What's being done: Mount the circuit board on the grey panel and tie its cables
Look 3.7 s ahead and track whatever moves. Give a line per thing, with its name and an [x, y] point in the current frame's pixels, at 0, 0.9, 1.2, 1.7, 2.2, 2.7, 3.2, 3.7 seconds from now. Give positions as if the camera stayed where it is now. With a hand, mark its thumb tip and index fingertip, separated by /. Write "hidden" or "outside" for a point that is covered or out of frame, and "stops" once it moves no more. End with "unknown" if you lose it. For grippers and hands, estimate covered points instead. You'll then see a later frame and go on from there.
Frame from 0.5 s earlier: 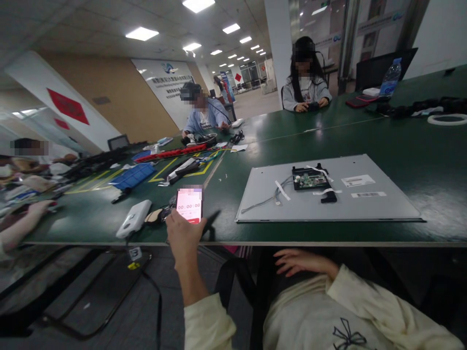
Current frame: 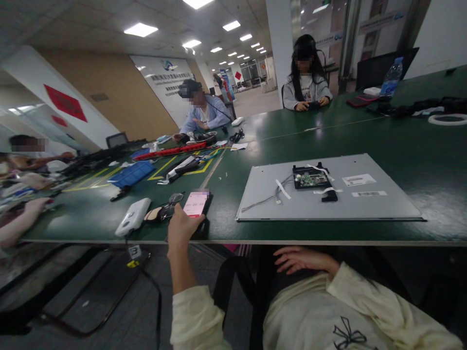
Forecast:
smartphone with red screen: [196, 204] [192, 205] [190, 204] [190, 201] [186, 207] stops
grey panel: [324, 190] [324, 190] [324, 190] [324, 190] [320, 191] [336, 177] [401, 162] [427, 151]
left hand: [203, 214]/[183, 204] [198, 214]/[175, 204] [195, 213]/[173, 204] [197, 205]/[174, 198] [288, 198]/[273, 181] [310, 181]/[292, 166] [317, 175]/[312, 162] [317, 177]/[313, 167]
right hand: [287, 257]/[276, 256] [287, 257]/[277, 256] [286, 256]/[277, 254] [292, 274]/[273, 266] [312, 220]/[299, 199] [329, 199]/[322, 177] [361, 168]/[369, 157] [390, 153]/[418, 145]

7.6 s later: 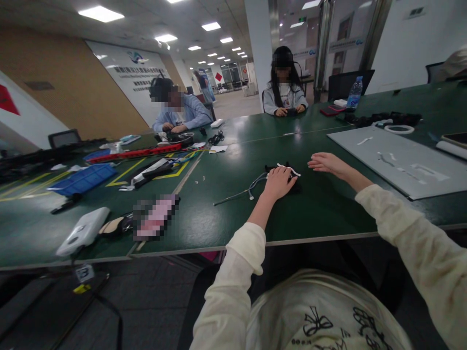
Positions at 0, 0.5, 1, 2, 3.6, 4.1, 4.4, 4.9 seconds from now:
white tape strip: [385, 158] hidden hidden [272, 184] stops
white tape strip: [364, 141] [364, 141] [364, 141] [364, 141] hidden [273, 172] [262, 187] [246, 182]
left hand: [297, 178]/[293, 172] [296, 178]/[293, 172] [297, 179]/[293, 172] [289, 184]/[291, 178] [294, 178]/[292, 172] [295, 181]/[292, 177] [295, 177]/[293, 173] [290, 181]/[283, 173]

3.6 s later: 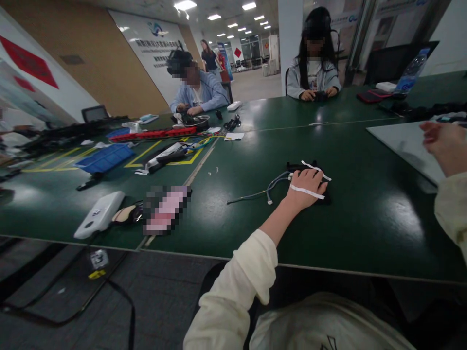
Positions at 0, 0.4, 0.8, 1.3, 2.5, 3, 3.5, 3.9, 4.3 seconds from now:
grey panel: [417, 151] [417, 151] [417, 151] [417, 151] [434, 172] [375, 187] [332, 198] [327, 199] [327, 199]
circuit board in black bracket with cables: [310, 182] [309, 181] [308, 177] [307, 179] [299, 168] [311, 161] [320, 169] [319, 181] [318, 180]
white tape strip: hidden [319, 193] [299, 210] [324, 238] stops
left hand: [327, 183]/[323, 174] [326, 185]/[322, 179] [327, 180]/[323, 174] [320, 185]/[310, 174] [306, 178]/[298, 162] [316, 174]/[308, 153] [326, 182]/[316, 162] [326, 193]/[317, 175] [320, 189]/[312, 163]
right hand: [442, 118]/[417, 120] [322, 181]/[314, 177] [301, 205]/[290, 198] [375, 155]/[379, 139] [377, 178]/[372, 166] [352, 216]/[333, 199] [350, 243]/[325, 231] [358, 237]/[338, 229] [358, 179]/[352, 154]

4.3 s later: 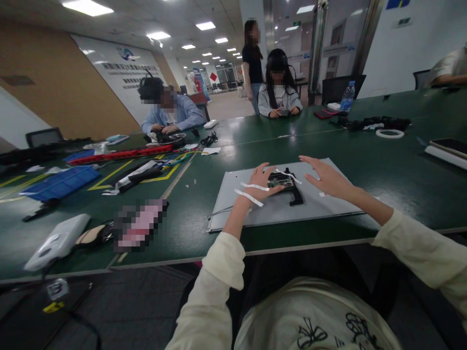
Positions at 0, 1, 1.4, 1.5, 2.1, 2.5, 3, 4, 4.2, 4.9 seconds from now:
left hand: [283, 189]/[276, 169] [283, 194]/[274, 171] [284, 193]/[272, 172] [284, 193]/[270, 175] [284, 193]/[265, 187] [282, 185]/[266, 182] [286, 187]/[278, 173] [281, 186]/[275, 179] stops
right hand: [305, 176]/[299, 158] [296, 191]/[289, 168] [295, 190]/[289, 168] [295, 190]/[290, 168] [295, 189]/[290, 169] [295, 189]/[290, 169] [295, 188]/[290, 169] [301, 174]/[296, 167] [303, 174]/[300, 176] [296, 176]/[297, 178]

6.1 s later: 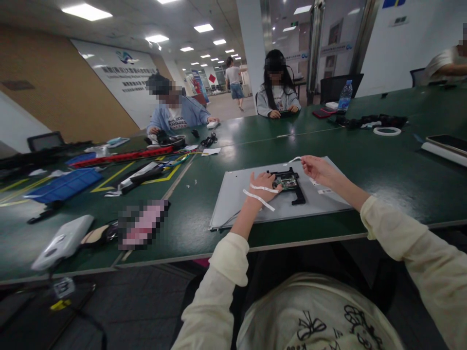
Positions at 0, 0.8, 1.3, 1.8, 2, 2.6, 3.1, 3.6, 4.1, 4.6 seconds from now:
white tape strip: [295, 159] [289, 161] [289, 163] [289, 169] [291, 170] stops
white tape strip: [264, 188] [264, 188] [264, 188] [264, 188] [264, 188] [264, 188] [264, 188] [264, 188] [283, 179] [298, 184]
left hand: [280, 185]/[276, 177] [281, 155]/[282, 154] [281, 154]/[280, 153] [273, 162]/[279, 157] [283, 170]/[287, 168] [285, 175]/[288, 173] [286, 176]/[289, 174] [288, 168]/[290, 156] [281, 162]/[284, 154] [294, 182]/[290, 194]
right hand: [302, 159]/[301, 160] [294, 168]/[294, 163] [294, 168]/[293, 163] [296, 172]/[292, 169] [297, 172]/[293, 169] [300, 173]/[297, 172] [299, 179]/[300, 171] [294, 169]/[294, 176] [296, 178]/[301, 185] [304, 181]/[315, 190]

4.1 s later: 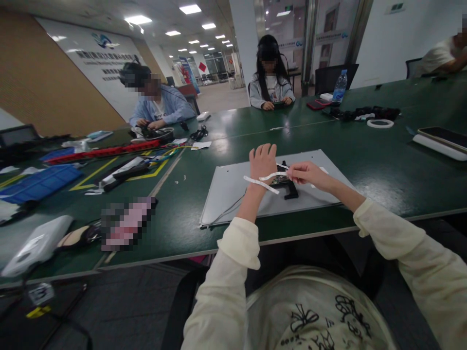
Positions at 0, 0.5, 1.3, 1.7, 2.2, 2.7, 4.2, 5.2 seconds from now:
white tape strip: [274, 175] [290, 180] [291, 187] [291, 188] [287, 188] [291, 190] stops
white tape strip: [261, 184] [261, 184] [261, 184] [261, 184] [261, 184] [253, 214] [247, 184] [244, 182]
left hand: [272, 157]/[276, 148] [285, 178]/[282, 191] [283, 189]/[276, 195] [274, 190]/[271, 195] [274, 190]/[271, 195] [273, 192]/[270, 198] [241, 195]/[244, 193] [247, 191]/[249, 186]
right hand: [288, 174]/[292, 181] [296, 176]/[307, 185] [297, 186]/[307, 191] [306, 184]/[310, 187] [295, 186]/[300, 189] [271, 221]/[260, 220] [254, 187]/[252, 189] [255, 214]/[254, 206]

